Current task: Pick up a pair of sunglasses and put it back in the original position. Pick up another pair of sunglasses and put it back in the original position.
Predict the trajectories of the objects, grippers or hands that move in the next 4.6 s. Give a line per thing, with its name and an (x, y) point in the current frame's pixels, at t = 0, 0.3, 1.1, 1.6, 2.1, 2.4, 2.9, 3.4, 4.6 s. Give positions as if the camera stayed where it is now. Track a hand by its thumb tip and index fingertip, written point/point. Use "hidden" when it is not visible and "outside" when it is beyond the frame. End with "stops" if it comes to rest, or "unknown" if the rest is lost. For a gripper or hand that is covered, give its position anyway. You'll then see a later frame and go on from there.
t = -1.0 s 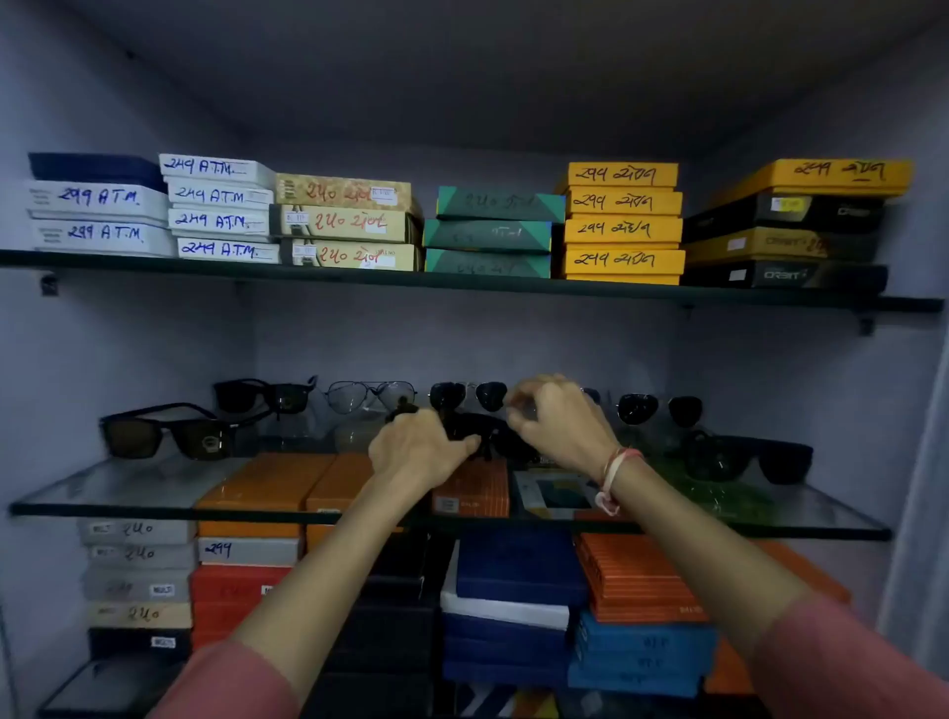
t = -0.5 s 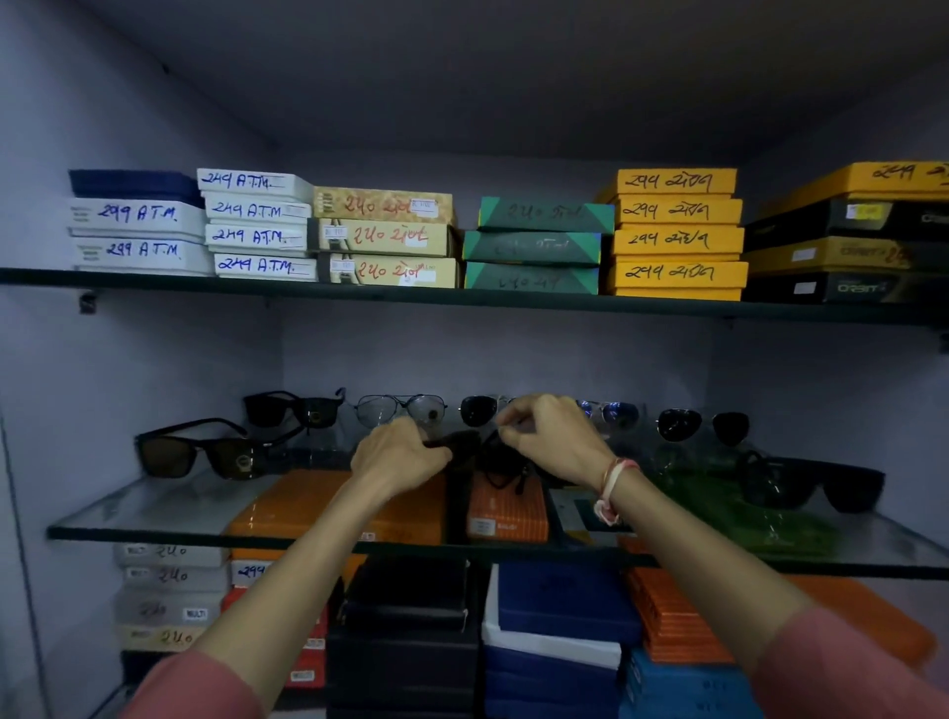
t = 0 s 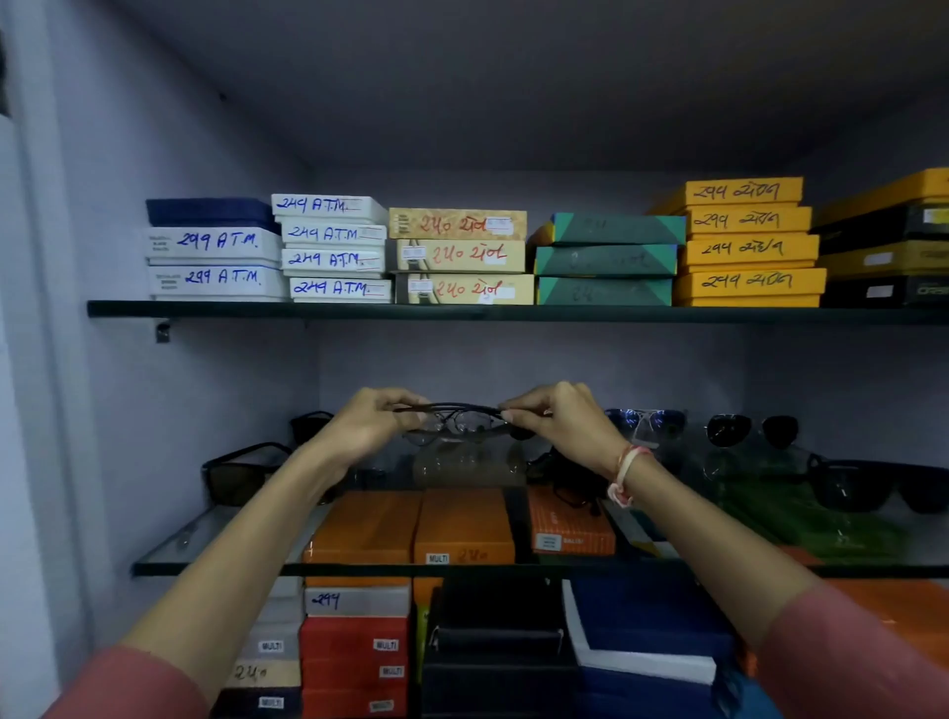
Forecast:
brown-lens sunglasses: (464, 422) (444, 426) (438, 477) (431, 476) (439, 478) stops
thin-framed dark sunglasses: (571, 480) (571, 480) (571, 480) (571, 480) (571, 480) (586, 476) (601, 459) (590, 446) (587, 474)
left hand: (427, 413)/(436, 407) (414, 418)/(402, 429) (392, 450)/(376, 455) (397, 454)/(356, 446) (531, 416)/(516, 420) (604, 450)/(538, 448) (591, 443)/(570, 454) (563, 427)/(546, 415) (529, 446)/(508, 446)
right hand: (507, 413)/(502, 403) (493, 398)/(498, 401) (493, 443)/(525, 443) (482, 442)/(508, 453) (643, 426)/(657, 440) (612, 474)/(640, 473) (636, 440)/(661, 450) (602, 450)/(602, 446) (607, 443)/(630, 442)

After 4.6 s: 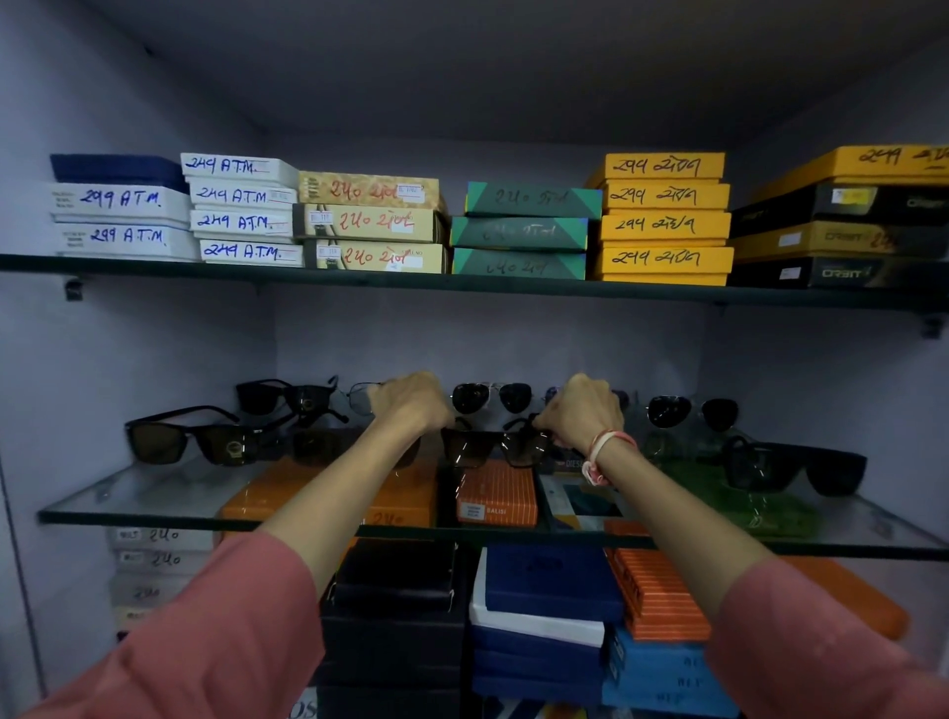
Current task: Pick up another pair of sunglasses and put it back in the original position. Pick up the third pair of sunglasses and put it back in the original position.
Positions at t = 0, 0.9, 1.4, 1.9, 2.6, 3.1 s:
black sunglasses: hidden (635, 427) (585, 398) (595, 406) (630, 451) (636, 453)
left hand: (456, 418)/(433, 417) (519, 385)/(510, 390) (552, 394)/(535, 401) (529, 375)/(519, 391) (593, 424)/(565, 418) (539, 423)/(521, 416)
right hand: (532, 418)/(556, 418) (619, 425)/(634, 425) (631, 372)/(638, 393) (656, 372)/(665, 376) (687, 411)/(705, 407) (627, 428)/(627, 425)

